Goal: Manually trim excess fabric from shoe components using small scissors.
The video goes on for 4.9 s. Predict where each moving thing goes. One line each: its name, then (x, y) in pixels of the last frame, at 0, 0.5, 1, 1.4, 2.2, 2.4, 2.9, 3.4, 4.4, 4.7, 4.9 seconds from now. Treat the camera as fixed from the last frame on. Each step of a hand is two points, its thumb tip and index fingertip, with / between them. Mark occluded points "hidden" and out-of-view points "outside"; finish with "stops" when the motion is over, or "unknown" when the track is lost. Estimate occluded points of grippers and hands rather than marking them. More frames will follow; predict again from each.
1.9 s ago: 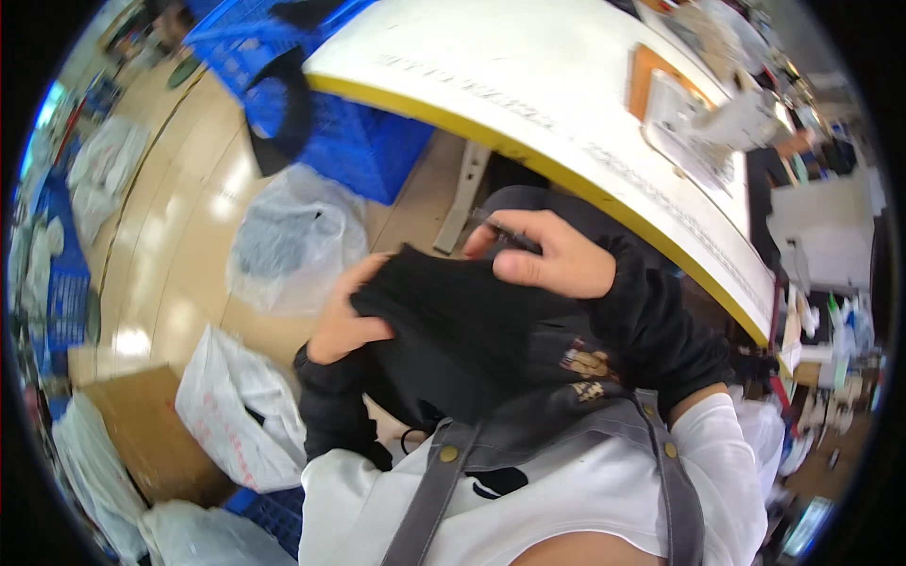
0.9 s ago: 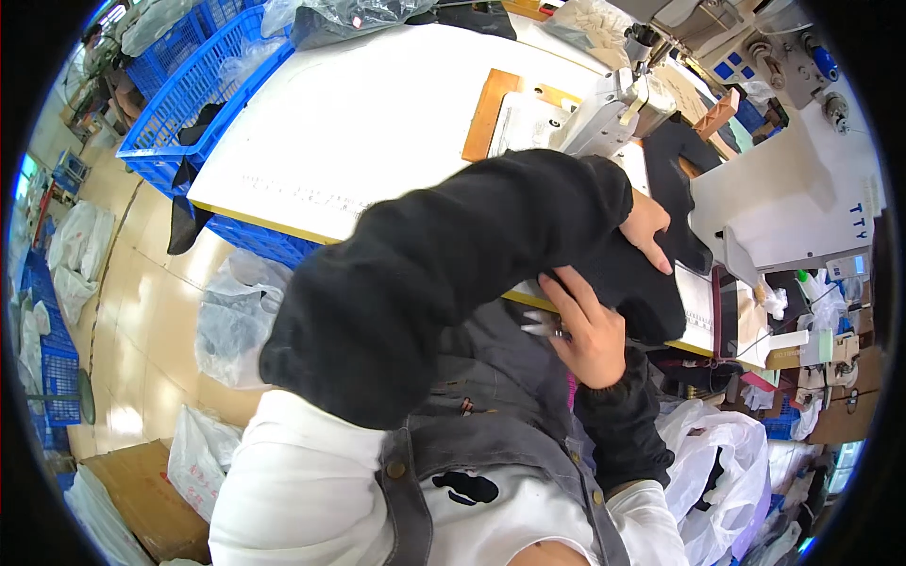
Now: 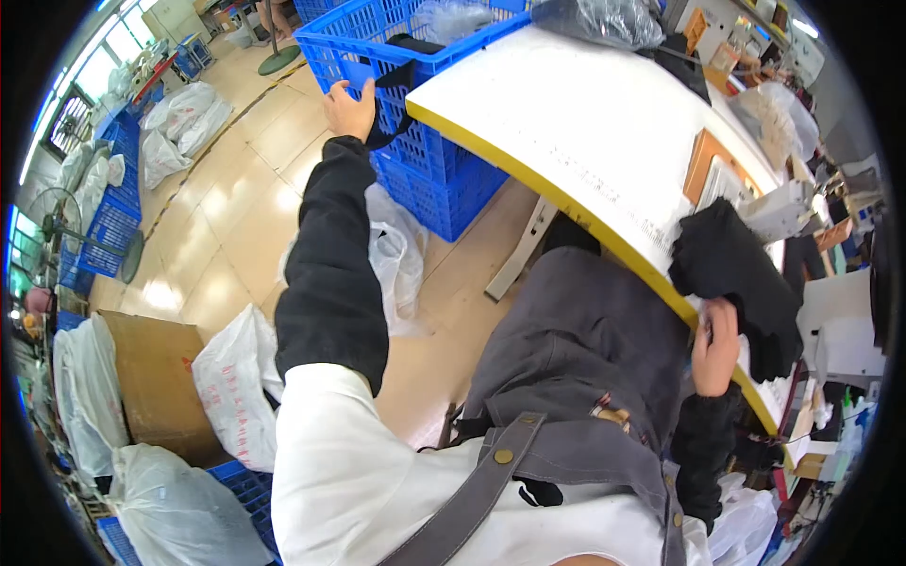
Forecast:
small thread snips: (706, 325) (658, 352) (687, 363) (571, 298) (570, 262) (574, 274) (533, 330) (541, 228) (533, 300) (497, 249) (474, 217)
black mesh shoe piece: (385, 116) (382, 89) hidden (505, 316) (505, 362) (507, 363) (498, 368) hidden hidden hidden hidden
black mesh shoe piece: hidden hidden hidden hidden (497, 270) (499, 280) (490, 279) (495, 296) (509, 362) (500, 362) (497, 360)
black mesh shoe piece: hidden hidden hidden (493, 140) (493, 140) (493, 140) (493, 140) (493, 140) (493, 140) (493, 140) (472, 171)
left hand: (380, 82)/(343, 81) (345, 61)/(349, 72) unknown
right hand: (708, 330)/(710, 303) (663, 351)/(656, 328) (676, 343)/(679, 326) (568, 315)/(558, 328) (534, 280)/(541, 273) (551, 289)/(548, 289) (540, 326)/(553, 354) (520, 252)/(527, 253) (537, 293)/(553, 325) (539, 263)/(550, 273) (475, 244)/(490, 205)

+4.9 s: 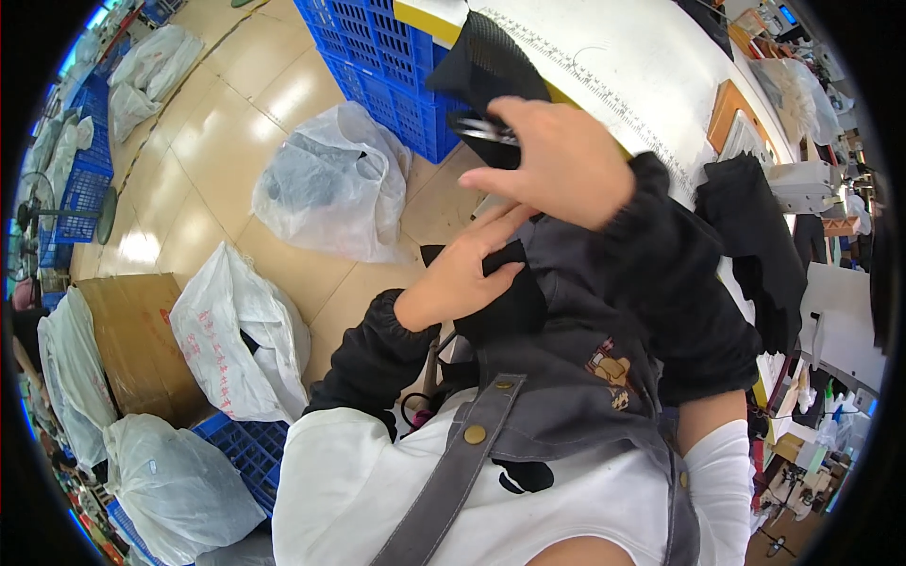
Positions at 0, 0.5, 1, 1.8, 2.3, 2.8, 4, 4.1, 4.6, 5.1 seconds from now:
small thread snips: (486, 130) (575, 294) (570, 209) (546, 71) (538, 104) (552, 296) (514, 227) (498, 223) (502, 128) (544, 240)
black mesh shoe piece: (488, 78) (502, 349) (496, 332) (468, 355) (418, 299) hidden hidden hidden hidden hidden
black mesh shoe piece: hidden (505, 191) (444, 171) (479, 153) (483, 166) (490, 324) (525, 304) (524, 304) (534, 293) hidden
black mesh shoe piece: hidden hidden hidden (445, 22) (445, 22) (445, 22) (477, 100) (477, 99) (478, 110) (479, 216)
left hand: (513, 264)/(537, 201) (521, 294)/(511, 279) (497, 276)/(486, 264) (518, 292)/(497, 284) (391, 230)/(398, 245) (497, 252)/(488, 254) (485, 268)/(479, 262) (490, 267)/(482, 258) (508, 284)/(501, 273) (508, 312)/(496, 297)
right hand: (486, 161)/(506, 119) (550, 302)/(559, 289) (547, 276)/(532, 253) (518, 80)/(531, 101) (513, 120)/(528, 111) (529, 306)/(532, 290) (527, 220)/(536, 263) (509, 220)/(523, 266) (487, 144)/(495, 136) (555, 233)/(557, 258)

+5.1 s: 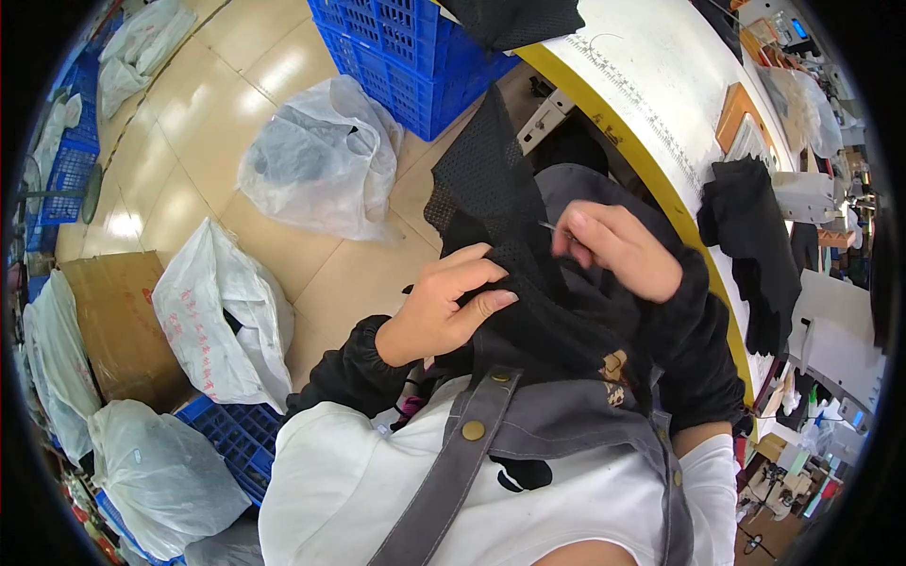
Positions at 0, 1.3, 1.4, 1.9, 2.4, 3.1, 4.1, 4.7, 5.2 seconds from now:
small thread snips: (552, 228) (579, 52) (574, 91) (539, 309) (545, 290) (522, 251) (625, 80) (799, 96) (609, 269)
black mesh shoe piece: (488, 198) (445, 312) (416, 313) hidden hidden hidden hidden hidden hidden
black mesh shoe piece: (517, 20) (551, 126) (484, 173) (478, 342) (495, 316) (503, 344) (501, 337) (448, 242) (457, 273)
black mesh shoe piece: hidden outside outside outside outside (518, 113) (523, 96) (682, 67) (590, 150)
left hand: (510, 301)/(499, 285) (432, 291)/(436, 281) (376, 266)/(389, 265) (489, 290)/(490, 293) (492, 253)/(492, 250) (494, 299)/(490, 279) (475, 292)/(470, 276) (418, 216)/(412, 213) (432, 231)/(426, 227)
right hand: (566, 221)/(564, 247) (561, 69)/(549, 100) (554, 110)/(553, 117) (540, 314)/(525, 269) (533, 300)/(534, 251) (534, 249)/(535, 286) (599, 85)/(596, 95) (754, 95)/(749, 101) (616, 263)/(628, 246)

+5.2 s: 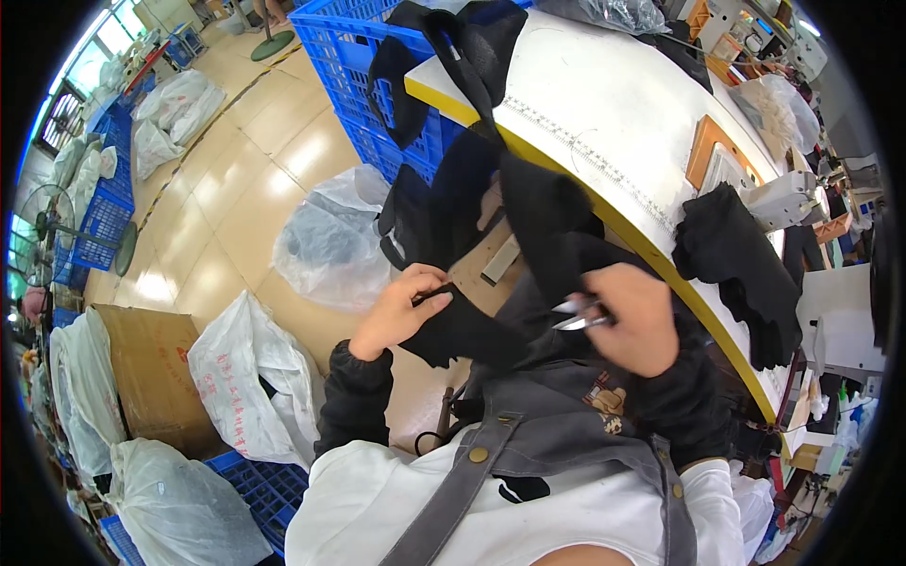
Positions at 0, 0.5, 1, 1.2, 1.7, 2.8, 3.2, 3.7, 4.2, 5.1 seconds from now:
small thread snips: (583, 313) (588, 382) (558, 374) (631, 303) (556, 293) (510, 195) (498, 151) (534, 367) (537, 366) (498, 314)
black mesh shoe piece: (464, 333) (497, 383) (508, 401) (504, 398) (475, 364) hidden hidden hidden hidden hidden
black mesh shoe piece: (549, 219) (556, 271) (529, 272) (513, 273) (506, 258) (488, 362) (459, 362) hidden hidden hidden
black mesh shoe piece: hidden hidden hidden hidden hidden (451, 227) (488, 224) (485, 372) (494, 377) (520, 373)
left hand: (444, 301)/(440, 299) (475, 342)/(479, 338) (495, 364)/(492, 351) (482, 360)/(488, 351) (458, 329)/(460, 330) (497, 355)/(491, 344) (430, 338)/(426, 330) (474, 333)/(478, 331) (487, 339)/(484, 330) (490, 357)/(483, 341)
right hand: (590, 307)/(596, 291) (586, 360)/(588, 349) (568, 352)/(558, 333) (596, 286)/(595, 253) (533, 304)/(543, 290) (476, 217)/(489, 208) (470, 171)/(485, 190) (536, 365)/(515, 341) (539, 364)/(524, 335) (507, 308)/(528, 334)

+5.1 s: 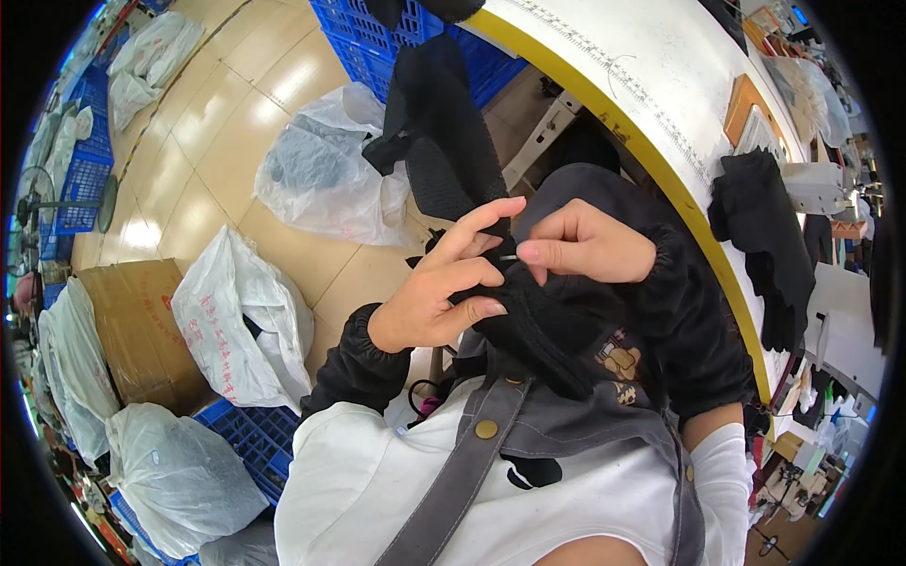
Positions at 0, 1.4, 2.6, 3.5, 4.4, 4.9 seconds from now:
small thread snips: (514, 258) (503, 225) (591, 308) (562, 270) (509, 201) (463, 16)
black mesh shoe piece: (446, 134) (470, 167) (518, 341) (503, 309) (518, 317) (534, 310)
left hand: (505, 312)/(495, 290) (522, 302)/(513, 279) (503, 279)/(507, 274) (509, 251)/(509, 247) (499, 271)/(488, 252) (528, 262)/(515, 250)
right hand: (528, 252)/(547, 283) (521, 225)/(543, 235) (589, 313)/(546, 284) (564, 281)/(547, 235) (519, 189)/(542, 240) (436, 30)/(449, 49)

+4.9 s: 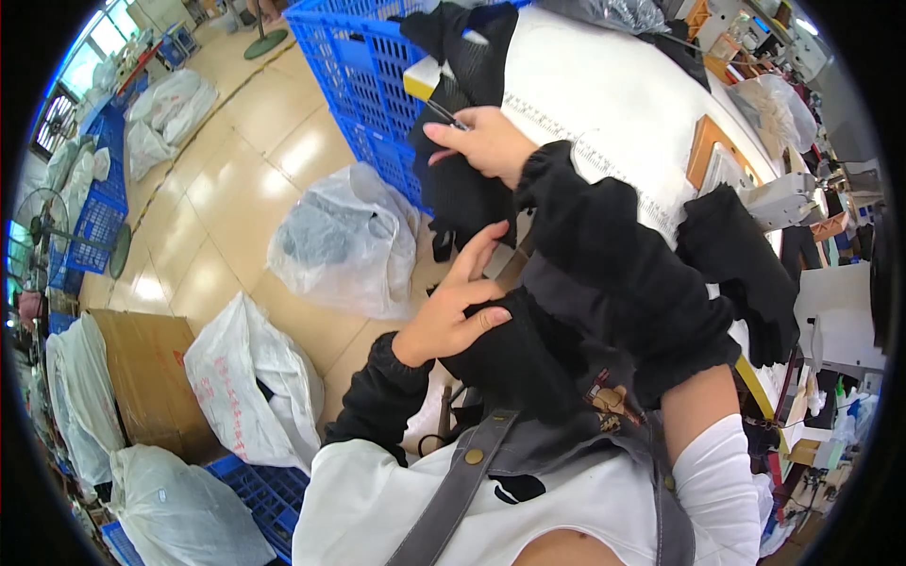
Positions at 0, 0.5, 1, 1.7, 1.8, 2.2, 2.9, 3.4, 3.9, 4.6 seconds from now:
small thread snips: (447, 116) (491, 173) (536, 239) (589, 236) (588, 239) (588, 246) (552, 308) (580, 216) (594, 310) (600, 345)
black mesh shoe piece: (521, 361) (504, 388) (506, 381) (542, 379) (548, 381) (551, 389) (550, 397) hidden hidden hidden
black mesh shoe piece: (460, 177) (760, 206) (495, 248) (532, 249) (534, 250) (538, 265) (545, 267) (533, 284) (482, 346) (532, 369)
left hand: (510, 320)/(501, 312) (482, 351)/(488, 340) (488, 326)/(485, 322) (523, 351)/(506, 329) (526, 353)/(508, 328) (533, 363)/(517, 333) (535, 371)/(519, 348) (541, 374)/(516, 350) (450, 300)/(460, 282) (529, 321)/(520, 312)
right hand: (426, 131)/(438, 145) (785, 266)/(799, 251) (516, 256)/(517, 274) (555, 256)/(550, 271) (556, 258)/(548, 272) (556, 265)/(565, 287) (563, 304)/(561, 336) (551, 226)/(581, 247) (574, 316)/(584, 303) (577, 347)/(564, 326)

